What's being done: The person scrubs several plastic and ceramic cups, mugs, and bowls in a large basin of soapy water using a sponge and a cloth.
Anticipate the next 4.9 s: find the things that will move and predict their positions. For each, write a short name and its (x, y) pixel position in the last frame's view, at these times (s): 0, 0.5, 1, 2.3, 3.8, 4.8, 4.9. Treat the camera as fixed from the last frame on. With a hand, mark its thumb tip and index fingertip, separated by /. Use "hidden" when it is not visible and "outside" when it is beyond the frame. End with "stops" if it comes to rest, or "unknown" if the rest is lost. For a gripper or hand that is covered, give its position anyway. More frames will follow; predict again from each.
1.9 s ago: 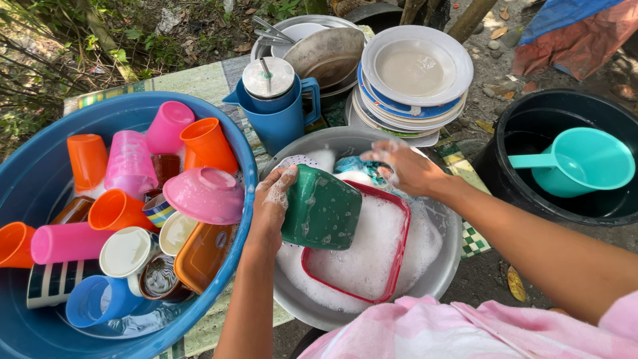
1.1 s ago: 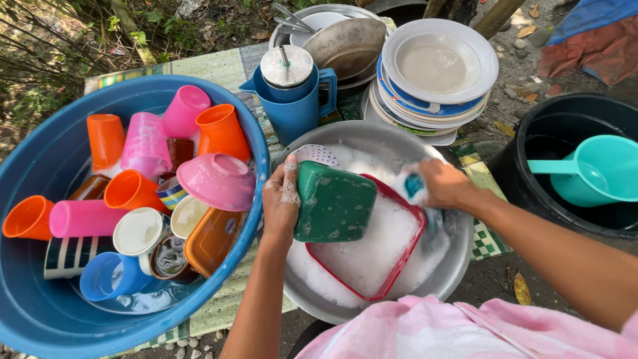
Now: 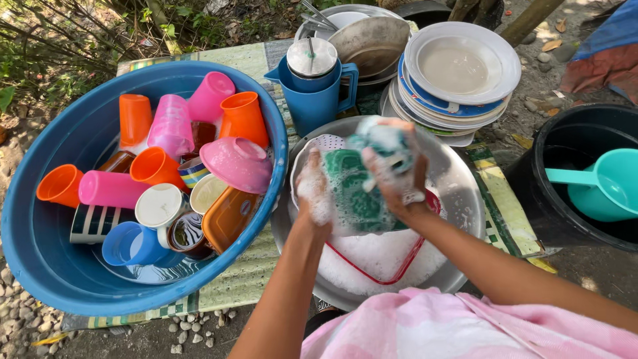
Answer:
green rectangular plastic container: (359, 191) (359, 190) (363, 191) (361, 198) (343, 195) (357, 196) (362, 196)
teal dishcloth: (385, 152) (411, 152) (401, 152) (433, 158) (401, 166) (380, 198) (384, 202)
left hand: (311, 150)/(334, 151) (308, 142)/(328, 150) (314, 146)/(336, 155) (293, 154)/(326, 162) (307, 180)/(336, 174) (340, 190)/(338, 185) (343, 188)/(336, 183)
right hand: (368, 149)/(384, 127) (389, 143)/(399, 133) (387, 143)/(395, 130) (415, 146)/(401, 153) (399, 170)/(402, 168) (374, 231)/(355, 198) (377, 231)/(364, 201)

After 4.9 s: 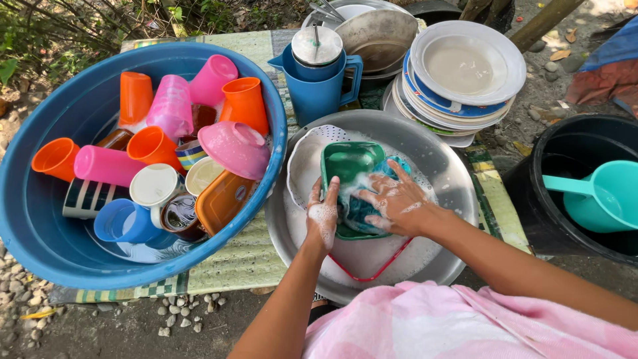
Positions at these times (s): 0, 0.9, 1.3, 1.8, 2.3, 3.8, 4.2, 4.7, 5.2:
green rectangular plastic container: (354, 187) (358, 161) (356, 195) (358, 196) (385, 173) (378, 184) (363, 176) (361, 177) (370, 180)
teal dishcloth: (375, 194) (386, 185) (403, 153) (423, 184) (357, 194) (339, 202) (341, 204) (340, 199) (327, 195)
left hand: (335, 179)/(330, 174) (341, 182)/(335, 185) (312, 209)/(306, 197) (325, 187)/(305, 196) (315, 164)/(348, 170) (314, 158)/(325, 162) (307, 171)/(319, 176) (308, 184)/(315, 187) (308, 181)/(332, 182)
right hand: (367, 222)/(356, 192) (371, 199)/(373, 175) (412, 182)/(404, 141) (434, 202)/(417, 172) (362, 217)/(352, 187) (347, 214)/(322, 180) (366, 192)/(334, 187) (347, 200)/(349, 170) (331, 223)/(329, 183)

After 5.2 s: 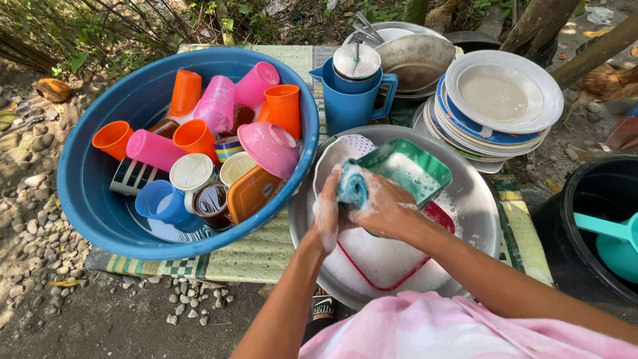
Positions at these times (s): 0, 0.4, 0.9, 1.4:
green rectangular plastic container: (395, 179) (386, 170) (380, 169) (384, 176)
teal dishcloth: (352, 186) (362, 190) (369, 207) (398, 183)
left hand: (336, 171)/(358, 178) (336, 166)/(379, 172) (313, 169)/(376, 167) (329, 160)/(377, 171)
right hand: (352, 213)/(355, 176) (353, 210)/(364, 170) (368, 243)/(359, 204) (363, 228)/(358, 200)

